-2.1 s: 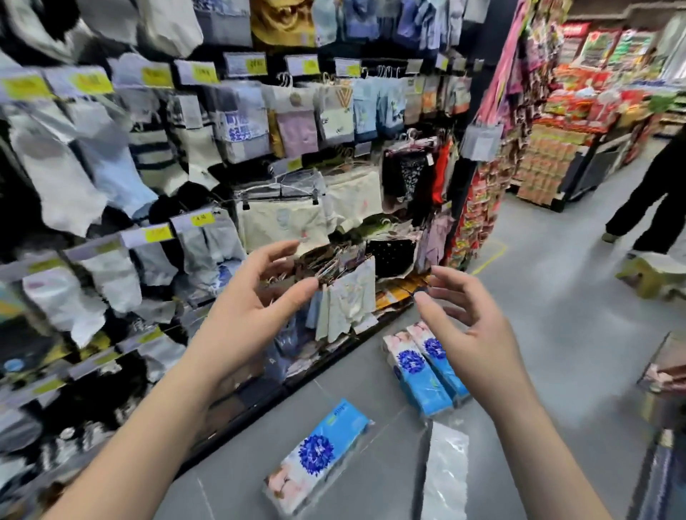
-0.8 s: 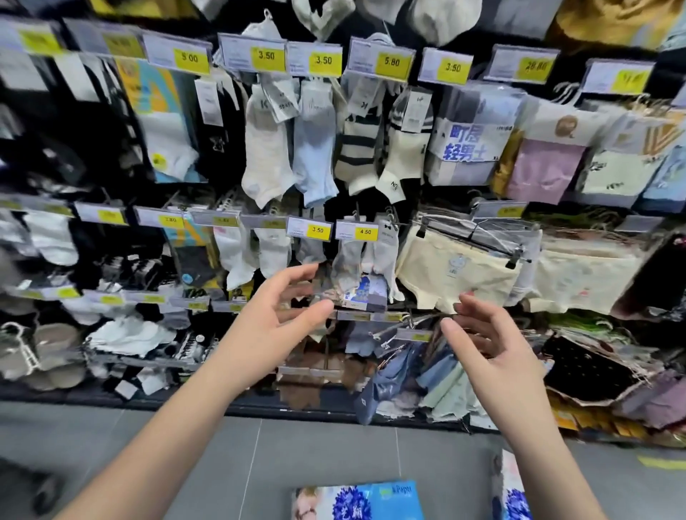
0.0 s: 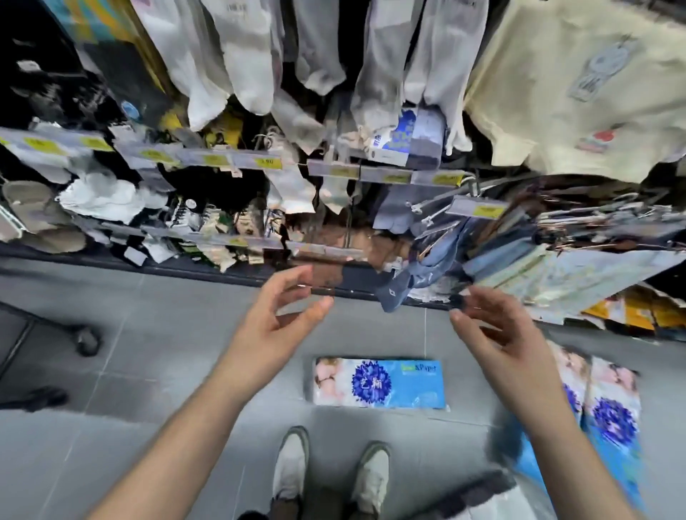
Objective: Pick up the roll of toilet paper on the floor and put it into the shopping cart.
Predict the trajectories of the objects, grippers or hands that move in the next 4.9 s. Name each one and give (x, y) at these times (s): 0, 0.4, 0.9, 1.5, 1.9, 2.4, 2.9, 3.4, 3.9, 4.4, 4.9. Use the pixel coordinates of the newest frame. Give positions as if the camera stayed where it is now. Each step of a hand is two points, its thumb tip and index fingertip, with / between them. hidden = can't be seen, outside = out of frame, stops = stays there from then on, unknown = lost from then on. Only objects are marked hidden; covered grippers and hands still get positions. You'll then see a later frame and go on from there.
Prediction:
blue and white toilet paper pack: (378, 383) (378, 383) (378, 383) (377, 387) (376, 387) (368, 375) (361, 348) (358, 360) (358, 360) (356, 344) (362, 283)
left hand: (332, 300)/(316, 271) (332, 351)/(323, 336) (336, 373)/(328, 366) (339, 374)/(319, 362) (343, 374)/(327, 368) (333, 363)/(320, 355) (324, 349)/(312, 332) (321, 368)/(307, 333) (319, 366)/(317, 335) (312, 357)/(309, 316) (271, 311)/(259, 221)
right hand: (452, 318)/(462, 297) (412, 360)/(421, 351) (410, 372)/(421, 367) (414, 371)/(434, 367) (409, 370)/(433, 370) (404, 361)/(427, 359) (399, 354)/(422, 352) (397, 388)/(425, 360) (394, 384)/(411, 350) (402, 373)/(420, 333) (460, 343)/(508, 260)

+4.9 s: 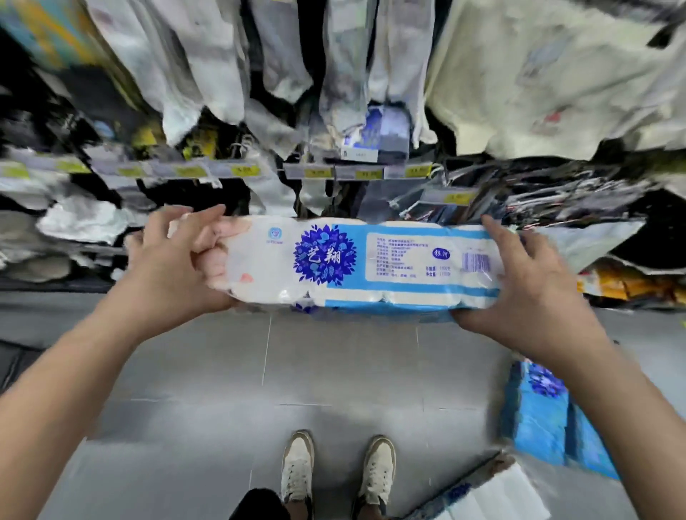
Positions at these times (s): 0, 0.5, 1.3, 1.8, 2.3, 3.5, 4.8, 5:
blue and white toilet paper pack: (343, 264) hidden hidden hidden hidden hidden hidden outside

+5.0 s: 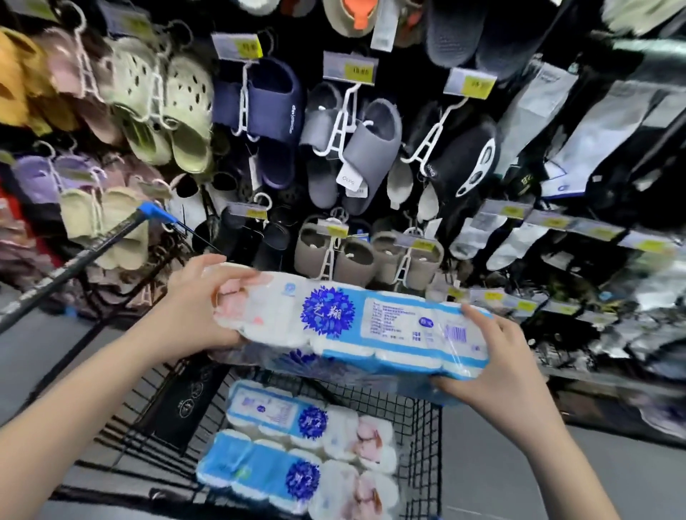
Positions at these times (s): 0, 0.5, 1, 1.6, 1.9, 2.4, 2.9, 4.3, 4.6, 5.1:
blue and white toilet paper pack: (348, 330) (361, 331) (337, 342) (328, 363) (323, 369) (321, 369) (317, 346) hidden hidden hidden
left hand: (245, 342)/(256, 273) (266, 340)/(276, 281) (275, 349)/(283, 302) (270, 367)/(279, 328) (268, 374)/(277, 336) (268, 379)/(277, 347) (336, 282)/(338, 252) unknown
right hand: (435, 386)/(461, 309) (427, 375)/(450, 317) (383, 389)/(415, 342) (358, 401)/(393, 360) (356, 407)/(393, 361) (358, 400)/(392, 365) (395, 308)/(428, 284) unknown

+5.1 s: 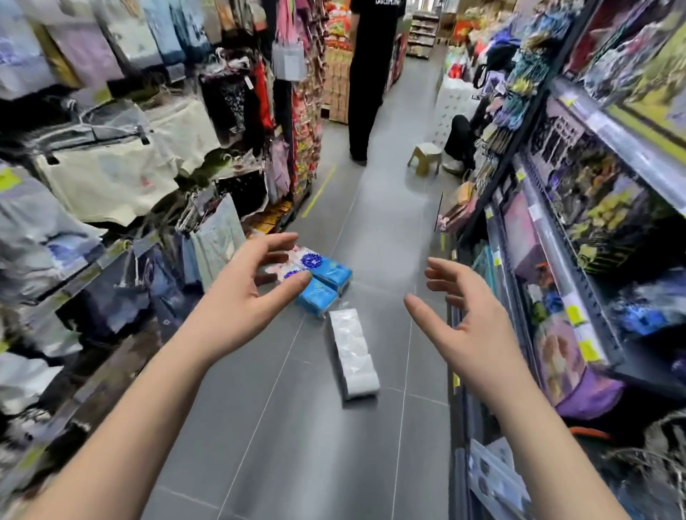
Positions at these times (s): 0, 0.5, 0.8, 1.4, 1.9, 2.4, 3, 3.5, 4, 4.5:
blue and white toilet paper pack: (354, 353) (354, 353) (354, 353) (354, 353) (354, 353) (354, 353) (354, 353) (349, 350) (362, 348) (378, 342)
left hand: (305, 278)/(300, 237) (377, 198)/(360, 181) (389, 177)/(370, 167) (366, 160)/(360, 156) (374, 196)/(377, 192) (367, 283)/(367, 277) (352, 314)/(352, 301) (357, 320)/(353, 308) (364, 319)/(364, 305) (361, 318)/(365, 301)
right hand: (411, 301)/(427, 263) (420, 205)/(422, 186) (418, 186)/(417, 173) (395, 178)/(403, 170) (409, 223)/(423, 221) (390, 320)/(402, 327) (370, 364)/(381, 382) (370, 367)/(379, 386) (381, 362)/(394, 380) (378, 364)/(398, 377)

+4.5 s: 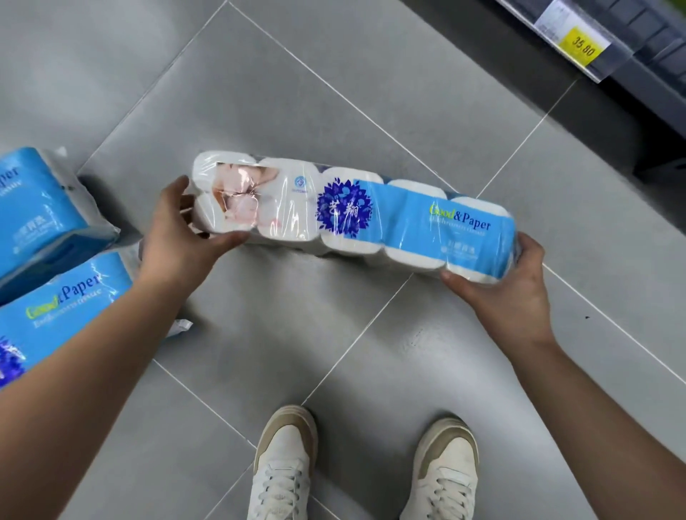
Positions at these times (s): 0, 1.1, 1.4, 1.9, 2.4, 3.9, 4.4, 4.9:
blue and white toilet paper pack: (352, 214) (355, 211) (377, 160) hidden hidden hidden hidden hidden
left hand: (250, 233)/(190, 179) (253, 227)/(240, 151) (200, 196)/(167, 32) unknown
right hand: (444, 271)/(507, 231) (449, 266)/(488, 180) (548, 257)/(635, 96) unknown

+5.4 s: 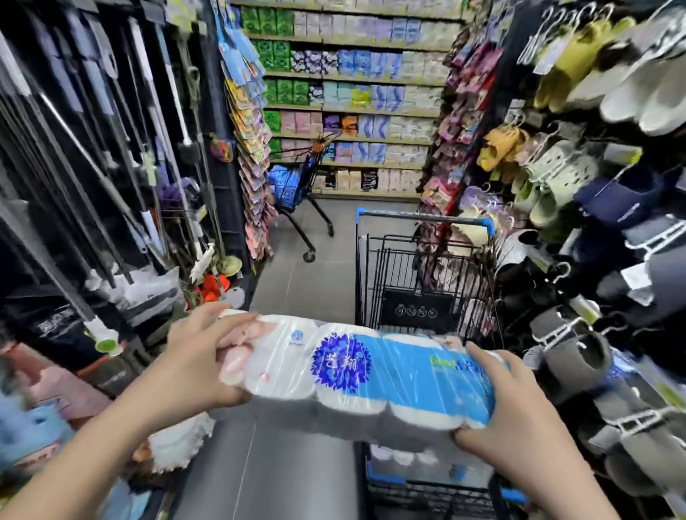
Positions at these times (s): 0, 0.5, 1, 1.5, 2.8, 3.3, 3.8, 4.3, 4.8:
blue and white toilet paper pack: (355, 375) (412, 291) (449, 299) (432, 320) (393, 341) hidden hidden hidden hidden
left hand: (248, 402)/(261, 318) (343, 288)/(359, 241) (392, 282)/(414, 250) (399, 297)/(432, 283) (435, 330)/(452, 328) (509, 321)/(538, 332) unknown
right hand: (456, 443)/(461, 347) (473, 344)/(497, 291) (484, 353)/(526, 328) (426, 362)/(484, 368) (431, 364)/(463, 385) (514, 429)/(548, 442) unknown

